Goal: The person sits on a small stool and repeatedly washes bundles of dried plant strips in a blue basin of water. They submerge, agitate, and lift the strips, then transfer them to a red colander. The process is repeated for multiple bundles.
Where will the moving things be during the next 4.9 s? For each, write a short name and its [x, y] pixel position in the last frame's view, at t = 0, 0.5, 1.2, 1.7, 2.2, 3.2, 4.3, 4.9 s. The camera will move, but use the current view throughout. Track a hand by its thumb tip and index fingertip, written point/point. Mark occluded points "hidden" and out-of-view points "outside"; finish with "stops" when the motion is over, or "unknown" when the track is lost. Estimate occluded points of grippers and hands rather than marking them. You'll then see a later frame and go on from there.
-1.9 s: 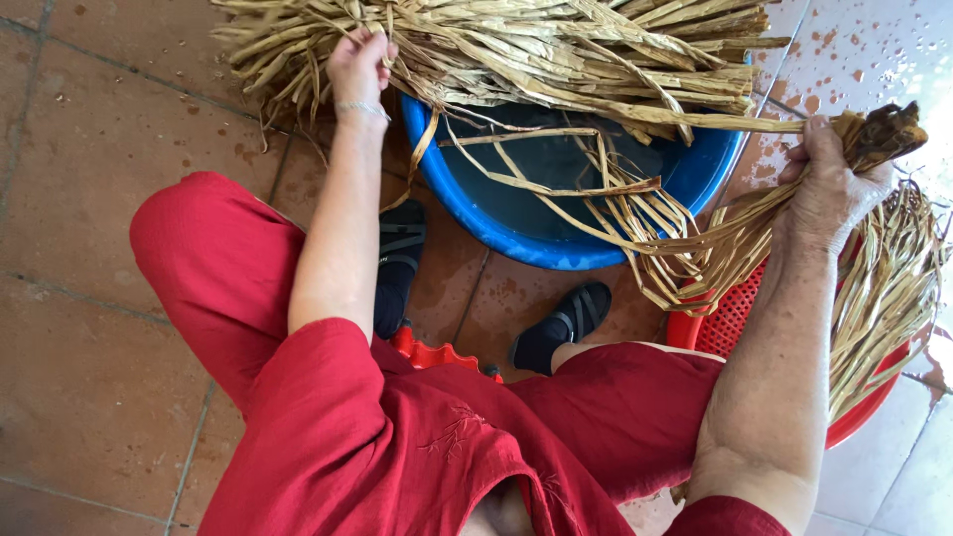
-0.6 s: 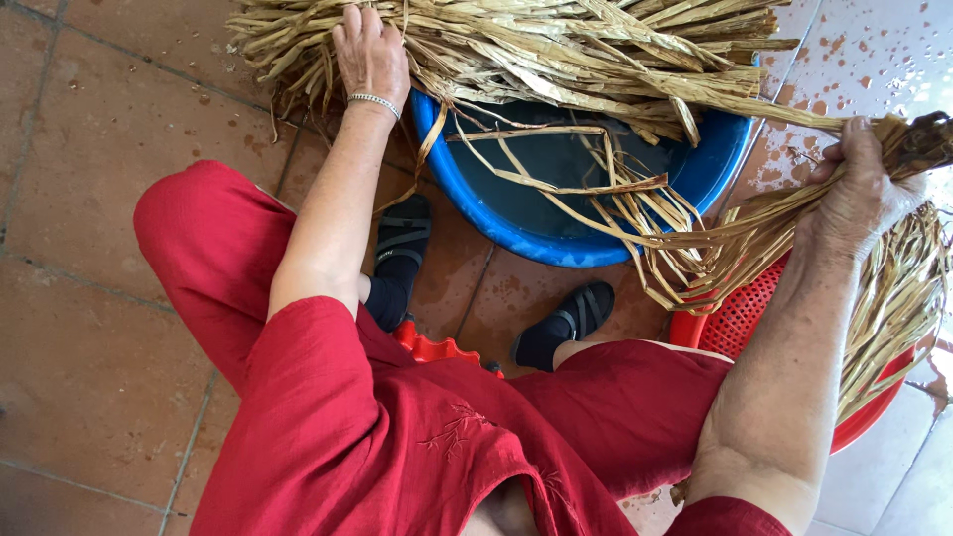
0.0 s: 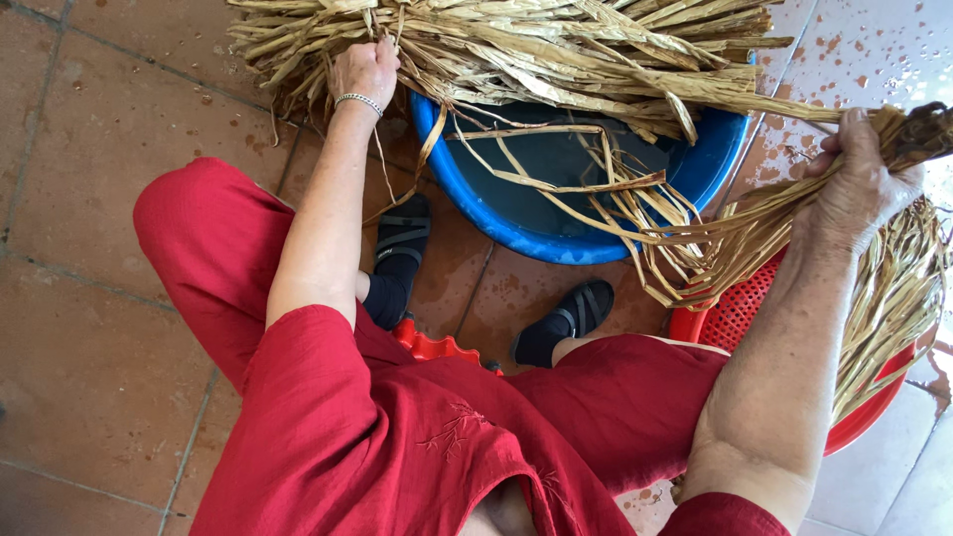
small bunch of dried plant strips: [759, 226] [762, 226] [769, 231] [804, 274] [770, 282] [669, 232] [668, 181] [754, 209]
left hand: [394, 39]/[393, 65] [404, 49]/[414, 67] [410, 74]/[362, 51] [397, 12]/[386, 20] unknown
right hand: [852, 113]/[866, 121] [854, 119]/[870, 125] [872, 139]/[894, 136] outside [872, 212]/[878, 212] [577, 161]/[585, 153] [758, 59]/[752, 60] [886, 145]/[887, 149]

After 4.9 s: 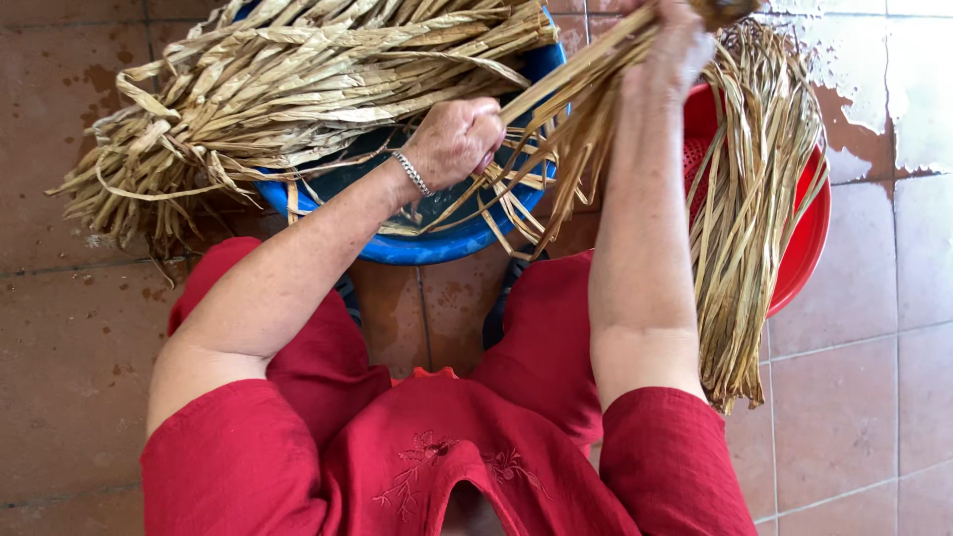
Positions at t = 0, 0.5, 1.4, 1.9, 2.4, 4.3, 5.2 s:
small bunch of dried plant strips: [581, 104] [617, 138] [638, 204] [635, 209] [633, 203] [621, 171] [556, 195]
left hand: [496, 117]/[490, 148] [490, 160]/[484, 185] [447, 210]/[440, 224] [392, 202]/[384, 219] [383, 192]/[385, 197] [470, 189]/[463, 194] [392, 233]/[394, 225]
right hand: outside [752, 39]/[746, 44] [871, 187]/[858, 187] [882, 200]/[868, 200] [858, 170]/[847, 176] [782, 62]/[797, 68] [456, 187]/[460, 175]

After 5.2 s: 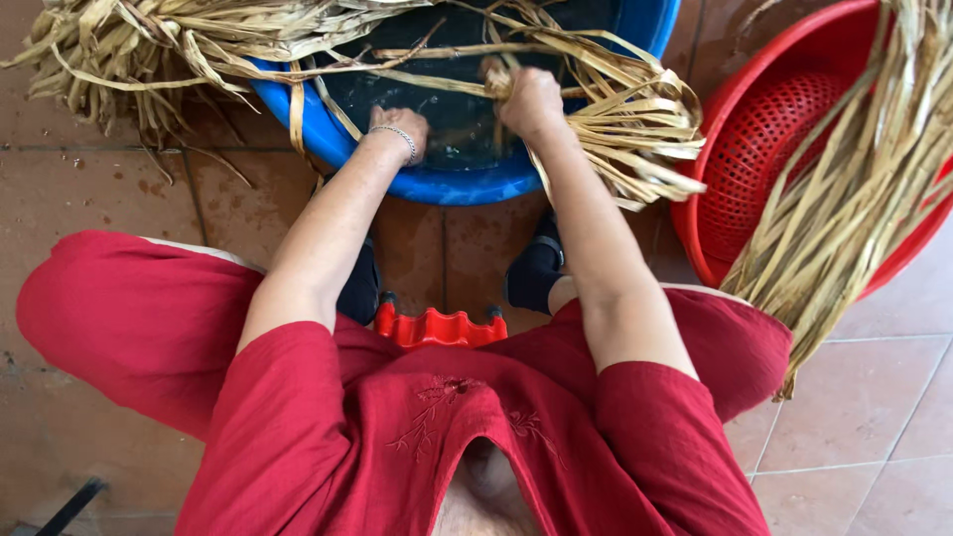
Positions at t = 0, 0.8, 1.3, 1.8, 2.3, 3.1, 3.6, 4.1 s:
small bunch of dried plant strips: [625, 127] [661, 53] outside [510, 69] [436, 142] [509, 47] [525, 22] [504, 50]
left hand: [418, 143]/[421, 133] [664, 86]/outside [534, 60]/[536, 35] [364, 88]/[356, 35] [364, 136]/[349, 107] outside outside outside
right hand: [502, 95]/[511, 81] outside unknown

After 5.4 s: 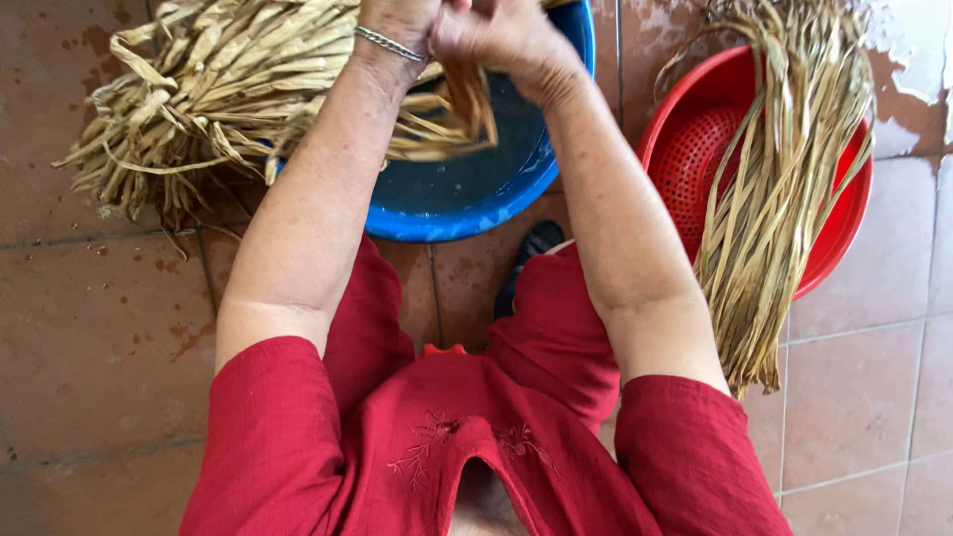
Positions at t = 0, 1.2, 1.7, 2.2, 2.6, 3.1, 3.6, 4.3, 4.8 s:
small bunch of dried plant strips: [466, 97] [466, 113] [490, 85] [565, 34] [540, 24] [526, 23] outside [531, 27] [548, 39]
right hand: [443, 37]/[444, 7] [427, 1]/[427, 15] outside outside outside outside outside outside outside

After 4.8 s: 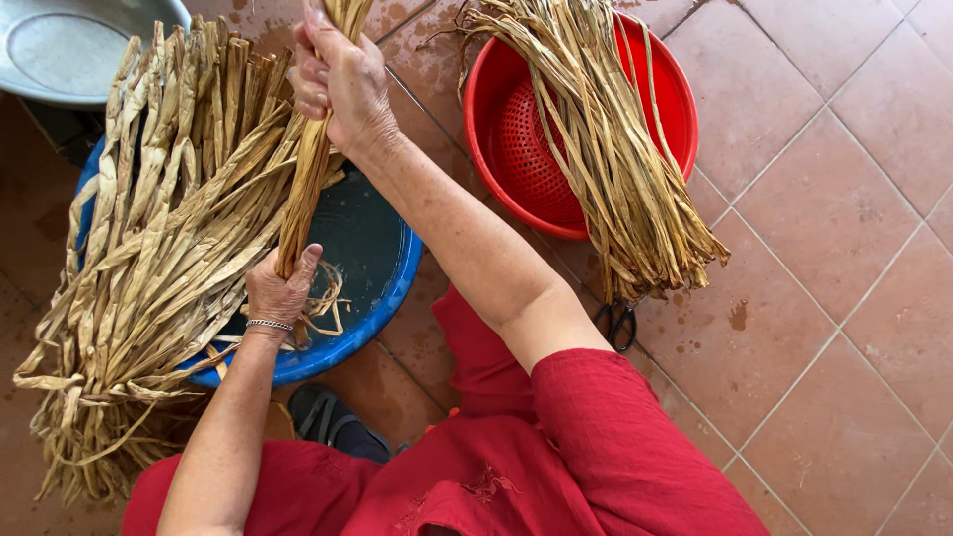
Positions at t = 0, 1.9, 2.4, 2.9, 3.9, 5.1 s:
small bunch of dried plant strips: [316, 134] [599, 67] [546, 174] [714, 129] [309, 164] [309, 164]
right hand: [316, 11]/[304, 42] [750, 29]/[724, 23] [748, 151]/[737, 154] [736, 208]/[718, 209] [661, 262]/[628, 252] [230, 200]/[235, 211]

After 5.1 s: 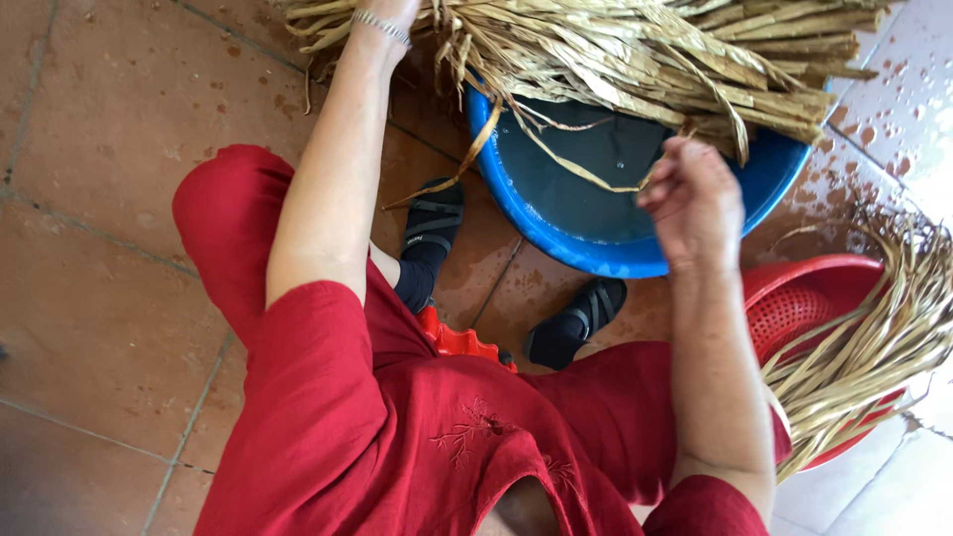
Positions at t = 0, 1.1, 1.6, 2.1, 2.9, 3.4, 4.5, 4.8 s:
large tied bundle of dried plant strips: [581, 48] [581, 48] [581, 48] [574, 41] [572, 46] [567, 48] [567, 87] [551, 121]
left hand: outside outside [465, 26]/[456, 29] [448, 61]/[459, 23] [423, 45]/[410, 68] [451, 41]/[421, 54] [572, 118]/outside [503, 207]/[561, 97]
right hand: [695, 148]/[677, 147] [505, 96]/[494, 38] [455, 60]/[468, 40] [471, 45]/[467, 35] [450, 56]/[415, 71] [433, 44]/[440, 64] [543, 137]/[517, 141] [555, 145]/[537, 165]

